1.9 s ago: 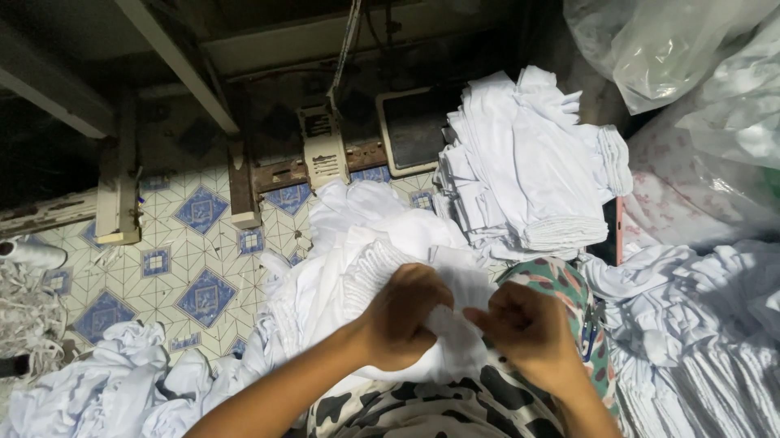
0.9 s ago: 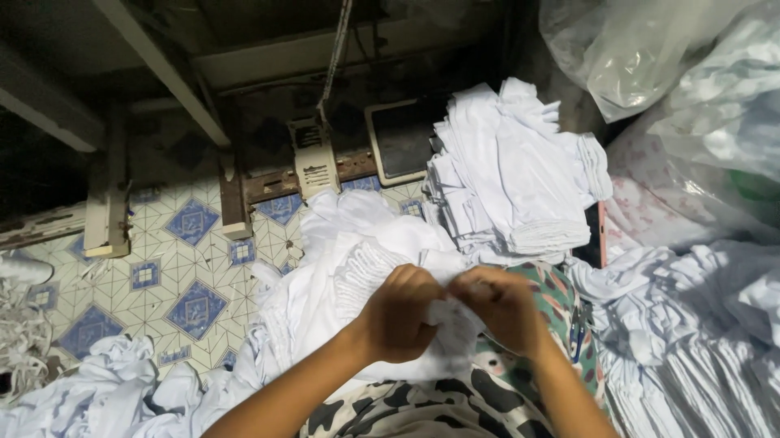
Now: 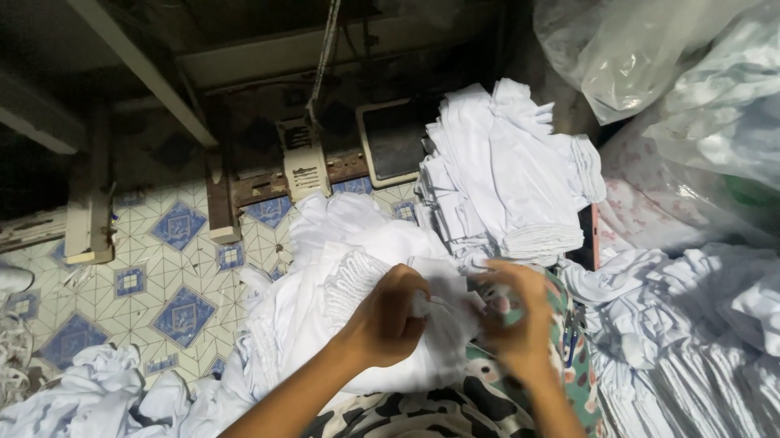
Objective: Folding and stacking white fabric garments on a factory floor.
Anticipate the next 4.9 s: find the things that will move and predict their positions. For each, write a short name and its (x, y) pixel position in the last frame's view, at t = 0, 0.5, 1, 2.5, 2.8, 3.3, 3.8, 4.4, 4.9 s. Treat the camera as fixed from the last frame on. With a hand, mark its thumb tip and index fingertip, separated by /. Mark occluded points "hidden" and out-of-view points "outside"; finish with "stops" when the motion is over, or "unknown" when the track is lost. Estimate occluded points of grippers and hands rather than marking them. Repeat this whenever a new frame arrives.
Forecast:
small blue thread snips: (569, 339) (569, 339) (569, 339) (569, 339) (569, 339) (565, 333) (448, 333) (439, 327) (479, 324)
thin white string: hidden (535, 334) hidden (622, 375) (591, 398) (571, 384) (554, 405) stops
left hand: (414, 316)/(421, 307) (411, 314)/(407, 318) (406, 315)/(404, 309) (408, 336)/(414, 311) (421, 358)/(413, 358) (434, 303)/(427, 309) (442, 307)/(433, 311) (436, 307)/(428, 312) (443, 288)/(442, 293)
right hand: (473, 301)/(480, 279) (493, 315)/(490, 313) unknown

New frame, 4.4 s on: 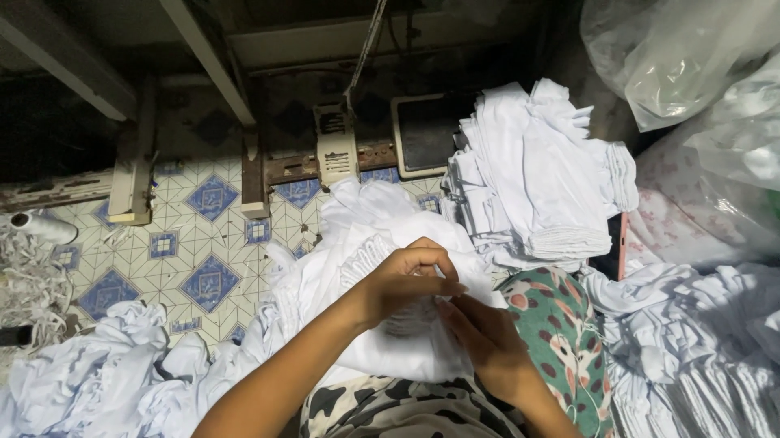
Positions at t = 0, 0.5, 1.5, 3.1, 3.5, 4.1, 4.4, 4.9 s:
bundle of white garments: (396, 302) (396, 302) (396, 302) (396, 302) (396, 302) (402, 291) (422, 284) (429, 244)
small blue thread snips: (461, 309) (501, 308) (553, 360) hidden hidden hidden hidden hidden
left hand: (461, 286)/(453, 291) (470, 269)/(469, 274) (533, 314)/(520, 328) unknown
right hand: (445, 305)/(443, 330) (469, 309)/(471, 293) (515, 355)/(521, 361) (587, 324)/(592, 345) (479, 321)/(483, 292) (434, 303)/(437, 297) (464, 244)/(458, 243) (476, 183)/(497, 156)

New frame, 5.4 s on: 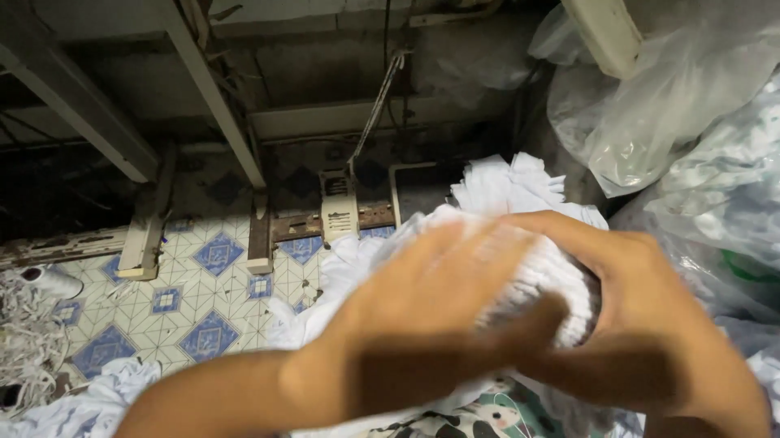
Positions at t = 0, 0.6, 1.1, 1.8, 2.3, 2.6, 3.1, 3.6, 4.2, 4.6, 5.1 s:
bundle of white garments: (512, 286) (440, 265) (406, 356) (402, 354) (400, 341) (400, 341) (400, 341) (397, 352) stops
left hand: (534, 312)/(534, 289) (394, 310)/(395, 280) (348, 427)/(348, 404) (400, 327)/(414, 300) (452, 389)/(456, 388) (437, 371)/(443, 364) (445, 379)/(449, 375) (424, 327)/(440, 307) (418, 334)/(435, 306) (420, 335)/(444, 312) (422, 335)/(453, 306)
right hand: (492, 349)/(479, 237) (503, 337)/(483, 306) (447, 412)/(442, 407) unknown

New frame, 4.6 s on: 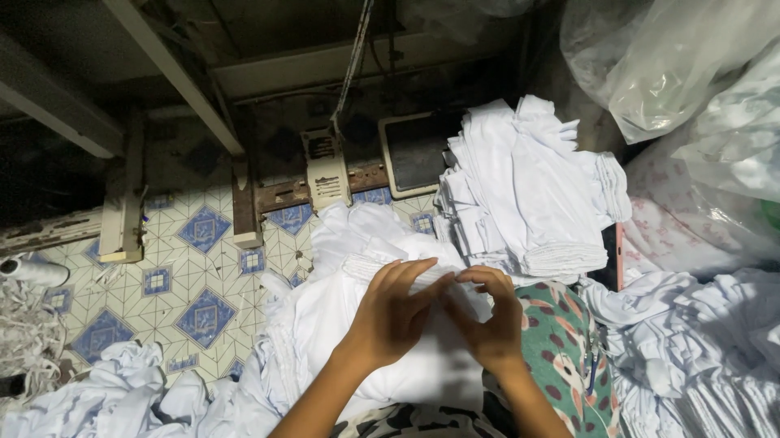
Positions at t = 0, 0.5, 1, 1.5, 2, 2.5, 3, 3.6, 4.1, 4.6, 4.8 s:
left hand: (425, 302)/(450, 277) (427, 303)/(460, 273) (405, 340)/(427, 303) (422, 335)/(449, 298) (414, 328)/(436, 288) (413, 324)/(442, 290) (418, 325)/(452, 292) (365, 338)/(404, 301) (411, 337)/(443, 297) (408, 332)/(441, 290) (404, 337)/(439, 293)
right hand: (446, 296)/(458, 279) (450, 298)/(458, 288) (452, 288)/(449, 268) (457, 299)/(458, 286) (451, 306)/(442, 296) (440, 326)/(439, 314) (446, 325)/(439, 319) (446, 291)/(444, 277) (446, 316)/(442, 308) (429, 334)/(439, 325) (431, 333)/(437, 323)

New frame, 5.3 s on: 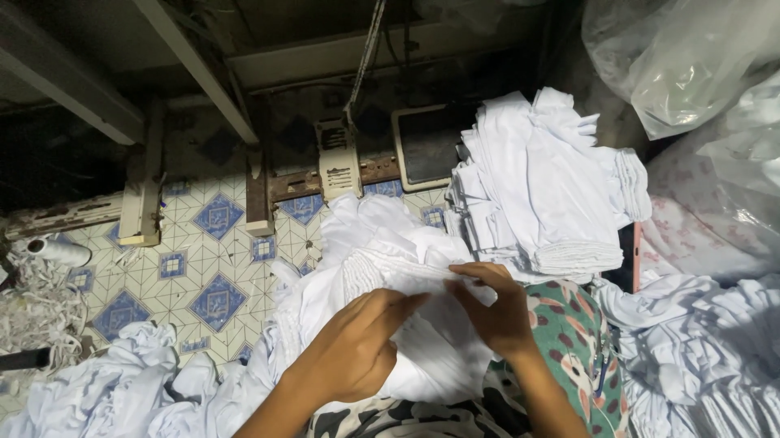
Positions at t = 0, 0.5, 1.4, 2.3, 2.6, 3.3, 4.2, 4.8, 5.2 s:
left hand: (381, 334)/(424, 298) (409, 326)/(440, 286) (405, 310)/(441, 271) (388, 333)/(429, 287) (400, 342)/(441, 290) (397, 322)/(436, 277) (394, 350)/(438, 304) (371, 347)/(412, 302) (396, 344)/(435, 288)
right hand: (451, 286)/(451, 269) (466, 286)/(480, 275) (481, 300)/(458, 271) (449, 280)/(461, 256) (444, 305)/(461, 268) (449, 315)/(457, 275) (459, 282)/(450, 273) (444, 293)/(447, 279) (453, 287)/(462, 272)

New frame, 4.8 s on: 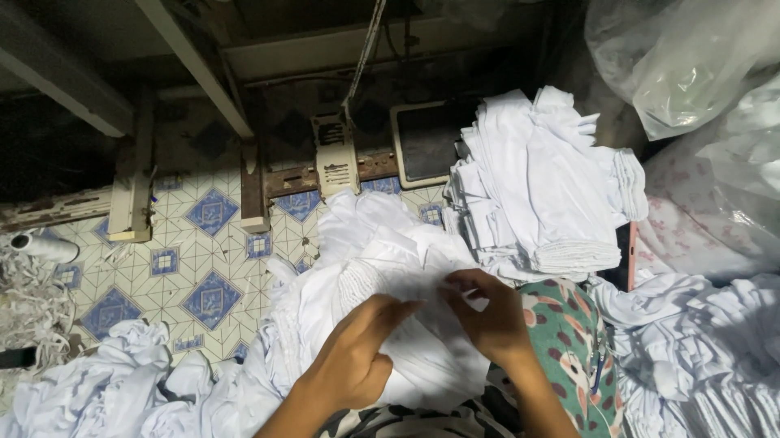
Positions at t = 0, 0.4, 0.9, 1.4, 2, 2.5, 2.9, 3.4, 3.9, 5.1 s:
left hand: (373, 348)/(416, 303) (398, 345)/(438, 289) (394, 345)/(433, 283) (398, 334)/(435, 273) (403, 384)/(429, 332) (366, 347)/(410, 298) (390, 350)/(438, 290) (392, 336)/(431, 279) (389, 362)/(439, 304) (410, 320)/(460, 262)
right hand: (445, 292)/(447, 279) (457, 288)/(467, 273) (443, 311)/(480, 252) (477, 314)/(467, 263) (407, 264)/(390, 251) (451, 290)/(440, 278) (436, 302)/(471, 246) (476, 305)/(463, 262) (400, 276)/(387, 266) (470, 262)/(498, 229)

